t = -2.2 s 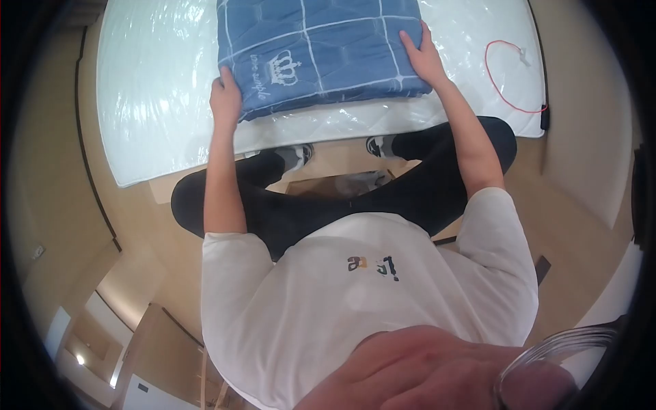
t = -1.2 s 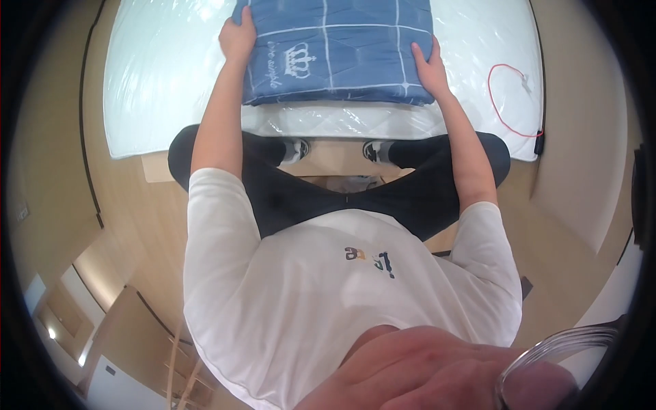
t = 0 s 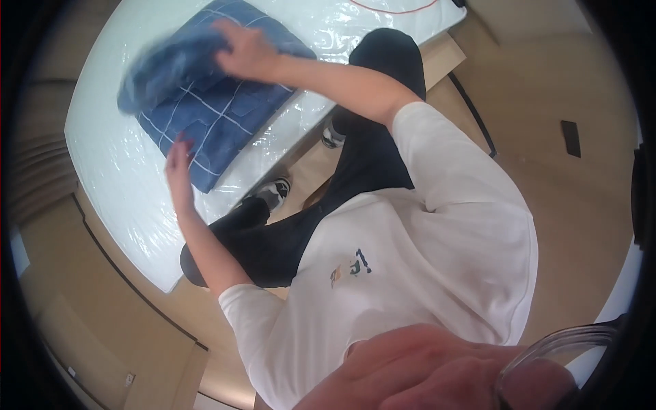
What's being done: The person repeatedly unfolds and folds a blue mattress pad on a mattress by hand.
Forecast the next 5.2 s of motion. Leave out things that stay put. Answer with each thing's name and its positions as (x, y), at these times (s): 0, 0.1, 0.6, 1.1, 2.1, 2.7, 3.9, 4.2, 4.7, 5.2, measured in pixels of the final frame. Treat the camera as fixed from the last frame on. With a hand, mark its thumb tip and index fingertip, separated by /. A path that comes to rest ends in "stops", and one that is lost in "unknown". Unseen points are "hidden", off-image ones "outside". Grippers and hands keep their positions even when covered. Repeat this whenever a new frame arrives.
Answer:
blue checked mattress pad: (215, 90) (203, 71) (228, 77) (159, 119) (193, 113) (208, 96) (207, 108) (214, 116) (224, 105) (216, 96)
left hand: (180, 143)/(181, 134) (221, 130)/(200, 116) (146, 125)/(143, 131) (129, 292)/(136, 295) (166, 173)/(165, 180) (173, 177)/(163, 175) (166, 180)/(168, 191) (120, 212)/(130, 215) (130, 244)/(135, 233) (144, 241)/(145, 231)
right hand: (217, 53)/(215, 30) (252, 0)/outside (326, 10)/(349, 16) (268, 39)/(297, 30) outside (288, 27)/(289, 21) (232, 54)/(229, 38) (303, 72)/(309, 53) (362, 25)/(358, 32) (364, 8)/(360, 14)

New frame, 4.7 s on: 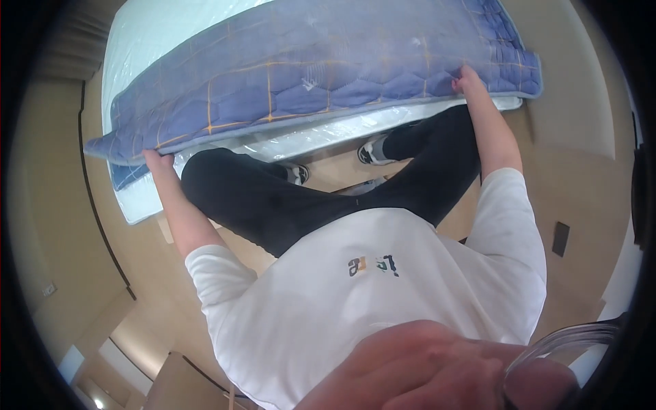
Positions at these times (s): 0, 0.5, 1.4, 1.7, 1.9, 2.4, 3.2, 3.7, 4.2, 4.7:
blue checked mattress pad: (313, 64) (311, 51) (285, 60) (294, 134) (307, 132) outside (293, 21) (287, 57) (324, 154) (328, 57)
left hand: (146, 141)/(155, 132) (161, 145)/(167, 135) (145, 163)/(147, 153) (107, 266)/(102, 257) (138, 298)/(132, 288) unknown
right hand: (463, 66)/(456, 70) (475, 55)/(468, 58) (497, 42)/(486, 43) (581, 136)/(572, 121) (569, 168)/(557, 158) unknown

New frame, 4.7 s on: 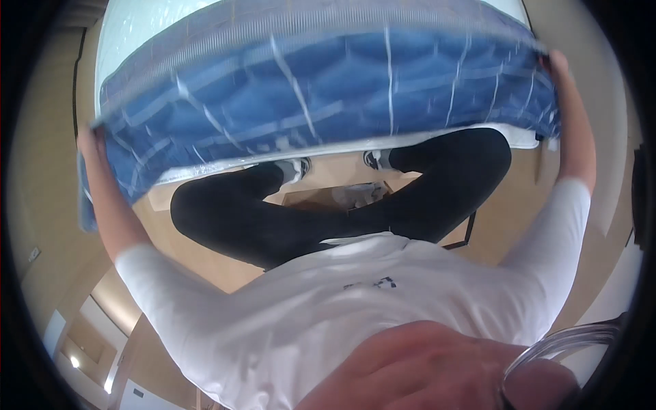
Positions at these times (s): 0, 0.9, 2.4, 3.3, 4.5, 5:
blue checked mattress pad: (323, 70) (272, 71) (363, 64) (312, 86) (353, 83) (350, 89)
left hand: (81, 123)/(87, 119) (185, 109)/(172, 100) (271, 114)/(270, 91) (253, 135)/(238, 97) (336, 134)/(340, 102) (332, 129)/(335, 103)
right hand: (539, 46)/(535, 50) (302, 74)/(302, 50) (488, 88)/(496, 96) (419, 79)/(441, 57) (496, 106)/(505, 99) (519, 74)/(506, 70)

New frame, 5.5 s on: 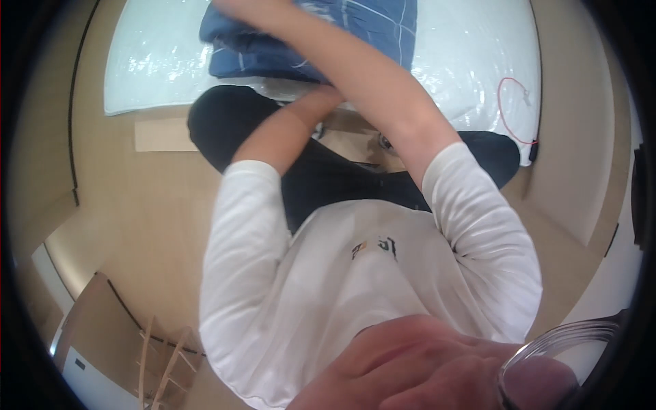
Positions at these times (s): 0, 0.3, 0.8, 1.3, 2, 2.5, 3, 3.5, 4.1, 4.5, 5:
blue checked mattress pad: (313, 36) (321, 31) (329, 44) (341, 34) (334, 31) (349, 10) (426, 42) (439, 54) (445, 50) (443, 56) (436, 57)
left hand: (375, 81)/(376, 61) (380, 92)/(382, 77) (321, 34)/(308, 4) (307, 48)/(338, 24) (243, 59)/(232, 47) outside/(248, 15) outside/(330, 3) (377, 10)/(354, 8) (413, 74)/(431, 38) (400, 68)/(436, 57) (355, 62)/(402, 56)
right hand: outside (233, 51)/(239, 33) (399, 79)/(398, 62) (381, 72)/(373, 77) (407, 84)/(404, 88) (435, 44)/(438, 47) (489, 87)/(497, 80) (508, 78)/(491, 79) (494, 103)/(493, 111) (474, 113)/(468, 112) (480, 109)/(475, 110)

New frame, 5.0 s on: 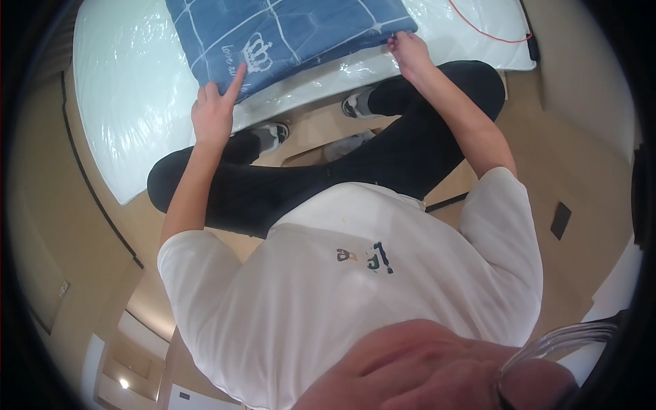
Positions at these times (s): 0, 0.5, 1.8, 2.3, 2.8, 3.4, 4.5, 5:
blue checked mattress pad: (287, 29) (285, 33) (274, 13) (269, 15) (277, 9) (268, 16) (184, 51) (218, 40)
left hand: (220, 99)/(243, 66) (224, 125)/(215, 106) (175, 41)/(190, 44) (177, 51)/(179, 62) (191, 49)/(186, 66) (212, 0)/(226, 0) (67, 208)/(74, 218) (179, 71)/(172, 73)
right hand: (391, 30)/(387, 35) (405, 31)/(412, 23) outside outside (245, 68)/(241, 25) outside (351, 21)/(372, 15) (354, 27)/(346, 2)

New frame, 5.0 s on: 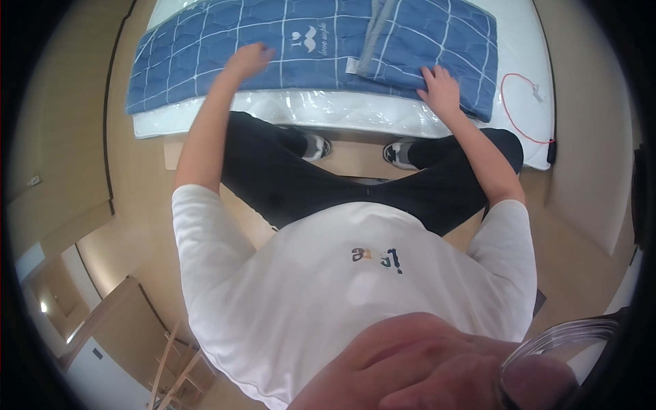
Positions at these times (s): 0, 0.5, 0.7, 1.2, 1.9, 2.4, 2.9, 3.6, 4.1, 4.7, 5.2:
blue checked mattress pad: (318, 46) (374, 48) (364, 44) (347, 40) (342, 43) (381, 48) (367, 42) (360, 64) hidden (341, 33) (321, 23)
left hand: (274, 52)/(265, 51) (330, 78)/(323, 66) (324, 81)/(315, 70) (324, 87)/(305, 56) (319, 88)/(302, 58) (257, 8)/(257, 29) (151, 90)/(162, 80) (156, 111)/(164, 107) unknown
right hand: (425, 88)/(428, 66) (544, 143)/(549, 141) (508, 112)/(510, 112) (430, 29)/(430, 21) (422, 27)/outside (438, 111)/(444, 101) (530, 89)/(519, 95) (551, 122)/(545, 120) unknown

